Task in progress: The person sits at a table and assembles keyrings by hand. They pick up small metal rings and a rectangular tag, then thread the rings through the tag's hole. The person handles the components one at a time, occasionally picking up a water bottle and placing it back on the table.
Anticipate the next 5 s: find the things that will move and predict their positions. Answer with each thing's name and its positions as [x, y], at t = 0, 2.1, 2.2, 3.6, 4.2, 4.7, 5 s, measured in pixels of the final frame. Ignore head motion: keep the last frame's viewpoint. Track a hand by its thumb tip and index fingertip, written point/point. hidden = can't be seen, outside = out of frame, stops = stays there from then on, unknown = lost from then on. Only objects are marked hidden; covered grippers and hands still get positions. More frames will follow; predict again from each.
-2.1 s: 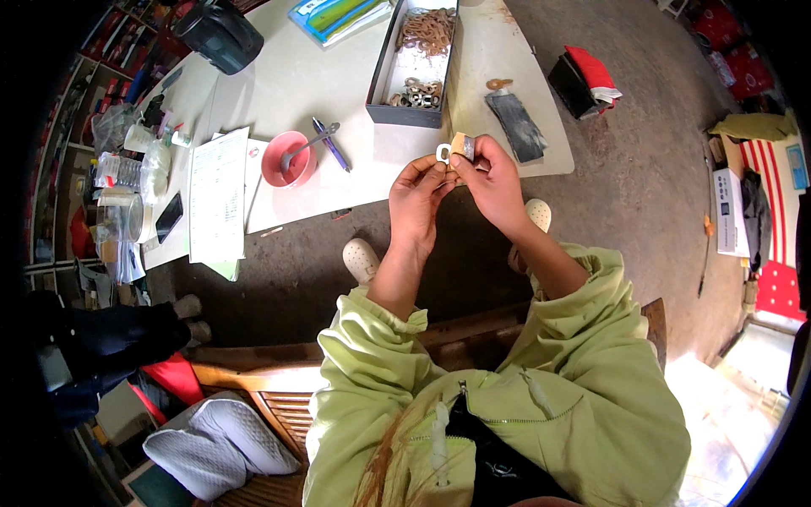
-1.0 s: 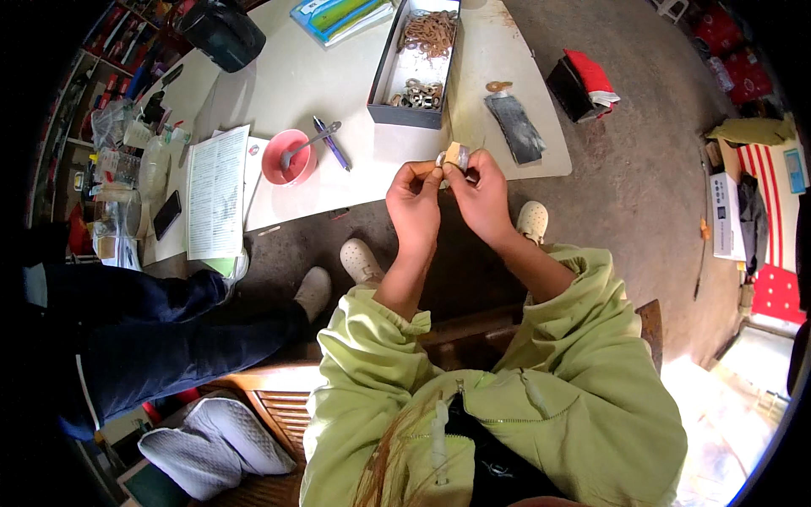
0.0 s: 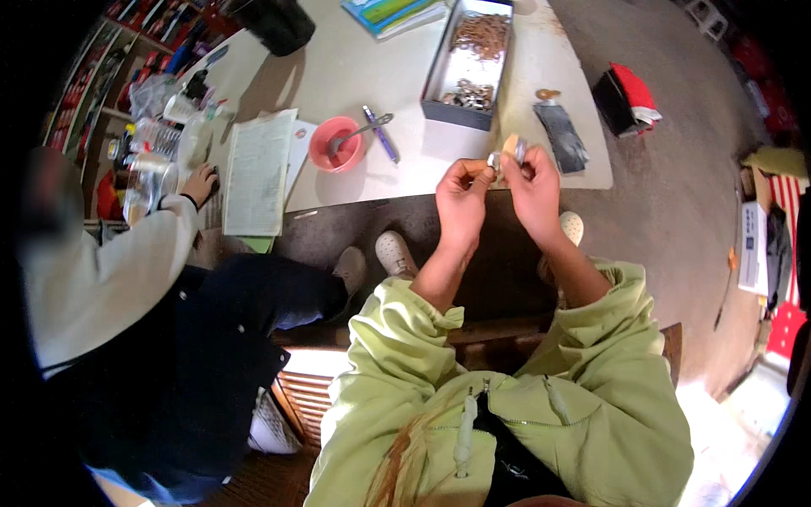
small yellow and gray sanding block: [514, 148] [509, 150] [509, 150] [514, 154] [515, 151] [529, 137] [527, 141]

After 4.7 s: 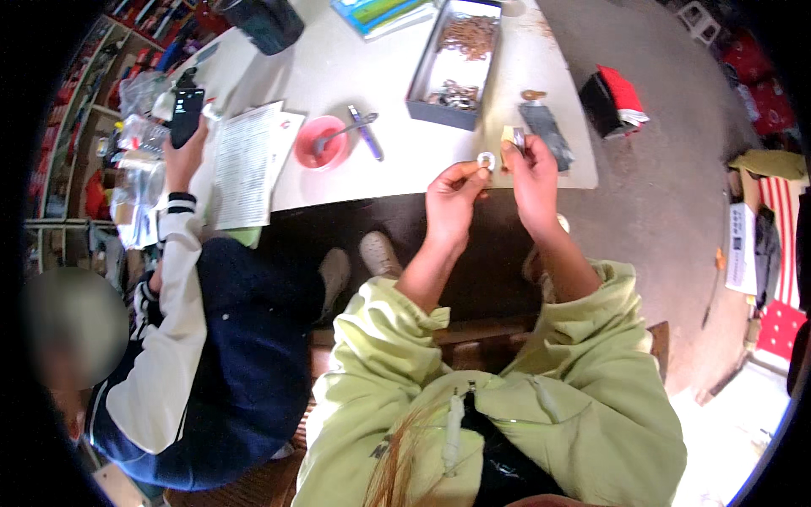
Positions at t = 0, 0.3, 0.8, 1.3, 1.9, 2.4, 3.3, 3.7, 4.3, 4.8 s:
small yellow and gray sanding block: [513, 137] [511, 140] [495, 154] [496, 156] [492, 158] [496, 152] [488, 158] [523, 137] [495, 158] [511, 147]
right hand: [505, 147]/[507, 151] [507, 147]/[505, 155] [490, 161]/[497, 166] [490, 163]/[499, 167] [489, 164]/[500, 169] [490, 160]/[500, 164] [490, 163]/[501, 166] [516, 144]/[515, 152] [493, 157]/[503, 163] [512, 147]/[508, 160]

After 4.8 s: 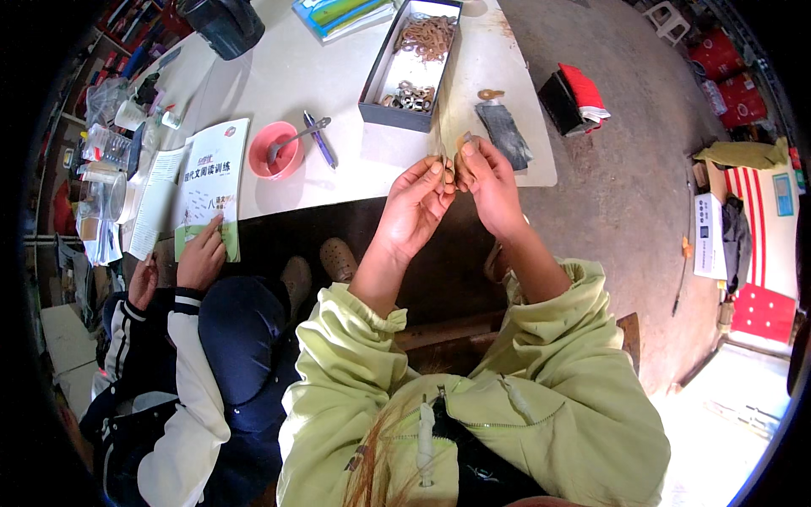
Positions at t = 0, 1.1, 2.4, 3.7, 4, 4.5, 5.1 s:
small metal ring piece: [447, 167] [459, 181] [464, 180] [390, 136] [411, 138] [439, 153] [448, 150]
small yellow and gray sanding block: [464, 147] [464, 160] [467, 152] [477, 121] [481, 124] [469, 133] [482, 127]
left hand: [434, 166]/[445, 161] [451, 180]/[462, 180] [452, 181]/[464, 177] [378, 135]/[390, 130] [411, 151]/[414, 137] [424, 158]/[428, 145] [436, 164]/[436, 145]
right hand: [465, 147]/[461, 161] [466, 159]/[461, 165] [469, 150]/[459, 153] [492, 134]/[478, 125] [485, 137]/[469, 128] [465, 148]/[449, 138] [483, 138]/[475, 138]

